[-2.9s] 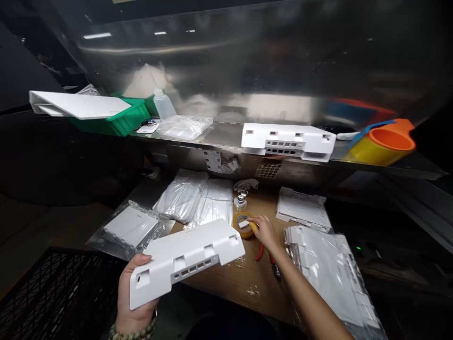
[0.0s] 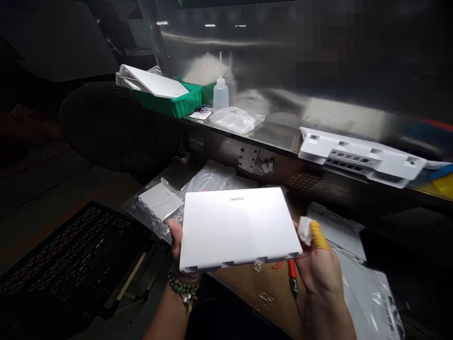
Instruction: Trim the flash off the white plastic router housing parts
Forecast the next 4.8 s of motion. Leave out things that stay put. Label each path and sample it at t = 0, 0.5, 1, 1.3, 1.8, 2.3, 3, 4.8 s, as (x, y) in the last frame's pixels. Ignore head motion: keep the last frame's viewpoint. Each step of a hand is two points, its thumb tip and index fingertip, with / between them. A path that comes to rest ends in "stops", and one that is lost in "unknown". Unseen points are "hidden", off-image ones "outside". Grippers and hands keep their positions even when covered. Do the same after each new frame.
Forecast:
white plastic router housing: (239, 229) (243, 239) (259, 242) (268, 247) (279, 251) (255, 230) (250, 228) hidden
small white wiping pad: (305, 230) (304, 235) (349, 251) (342, 252) (351, 260) (326, 244) (230, 276) (304, 214)
left hand: (169, 217)/(207, 201) (182, 220)/(213, 209) (243, 245)/(237, 236) (252, 254)/(249, 247) (246, 276)/(252, 236) (231, 214)/(245, 207) (235, 214)/(245, 205) unknown
right hand: (313, 222)/(297, 220) (309, 230)/(298, 229) (362, 247)/(344, 244) (355, 247)/(326, 250) (362, 252)/(342, 261) (317, 256)/(321, 242) (243, 282)/(237, 273) (317, 224)/(313, 215)

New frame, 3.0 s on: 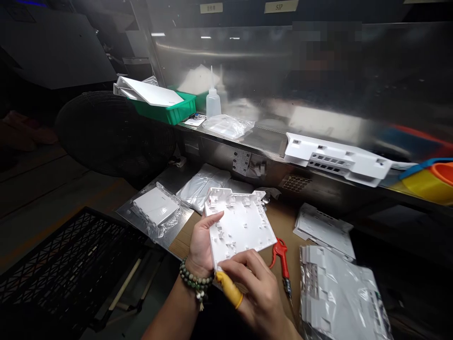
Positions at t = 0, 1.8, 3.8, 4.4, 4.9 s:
white plastic router housing: (239, 227) hidden (134, 310) (139, 311) (141, 280)
small white wiping pad: (219, 271) (285, 213) (260, 232) stops
red air blow gun: (281, 255) (281, 255) (292, 250) (200, 307) (201, 314)
right hand: (229, 275)/(224, 266) (299, 221)/(295, 212) (290, 263)/(290, 253) (194, 326)/(208, 321) (193, 335)/(210, 327)

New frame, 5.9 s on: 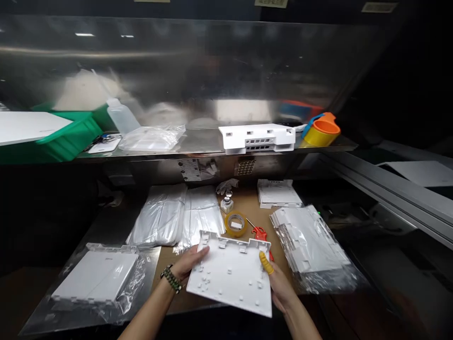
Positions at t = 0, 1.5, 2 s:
white plastic router housing: (231, 274) (226, 245) (228, 245)
left hand: (209, 246)/(212, 250) (205, 223)/(205, 218) (208, 228)/(206, 226)
right hand: (260, 254)/(249, 259) (236, 251)/(233, 253) (236, 252)/(235, 251)

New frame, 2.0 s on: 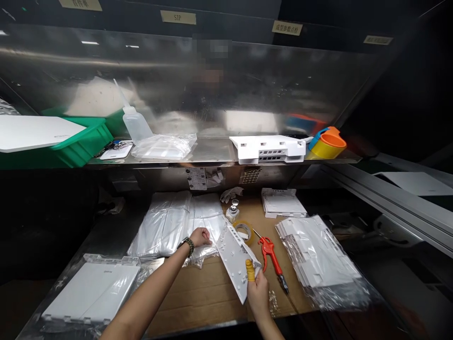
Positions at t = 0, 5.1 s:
left hand: (213, 238)/(211, 236) (252, 224)/(244, 217)

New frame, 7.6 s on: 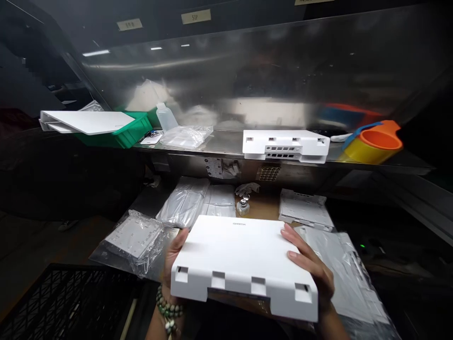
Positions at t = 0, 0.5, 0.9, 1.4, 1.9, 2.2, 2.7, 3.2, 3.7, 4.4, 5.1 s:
white plastic router housing: (242, 264) (220, 234) (204, 240) (155, 255) (142, 254) (148, 250) (163, 242) (178, 243) (182, 246) (184, 243) (187, 240)
small white wiping pad: hidden hidden hidden (246, 225) (245, 201) (243, 202) (241, 204) (221, 252) (219, 259) (225, 252) (227, 252)
left hand: (192, 226)/(219, 219) (183, 246)/(182, 217) (170, 252)/(166, 227) (131, 281)/(122, 251) (120, 281)/(107, 254) (122, 282)/(111, 252) (137, 277)/(127, 249) (165, 264)/(154, 238) (167, 270)/(156, 242) (162, 266)/(160, 243) (166, 259)/(163, 239)
right hand: (294, 269)/(289, 255) (245, 302)/(248, 281) (283, 263)/(285, 257) (241, 227)/(244, 223) (246, 205)/(248, 200) (242, 204)/(243, 202) (242, 210)/(238, 203) (225, 258)/(218, 254) (226, 267)/(219, 258) (229, 258)/(222, 253) (229, 256)/(223, 251)

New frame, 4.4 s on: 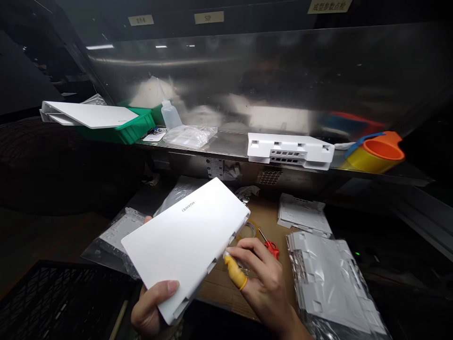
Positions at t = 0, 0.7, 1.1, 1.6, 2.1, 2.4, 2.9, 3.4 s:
white plastic router housing: (186, 245) (188, 241) (196, 238) (201, 238) (206, 249) (213, 252) (206, 254) (218, 253)
small white wiping pad: (226, 255) (228, 254) (241, 253) (230, 276) (280, 229) (270, 229) (286, 237) (281, 240)
left hand: (163, 267)/(161, 243) (167, 261)/(163, 239) (164, 259)/(166, 231) (163, 256)/(174, 221) (140, 266)/(168, 238) (133, 265)/(176, 239) (185, 260)/(184, 254) (197, 267)/(193, 263)
right hand: (232, 262)/(225, 256) (233, 260)/(227, 255) (246, 260)/(244, 252) (226, 294)/(223, 280) (283, 222)/(276, 220) (267, 228)/(264, 223) (284, 236)/(278, 232) (284, 234)/(271, 242)

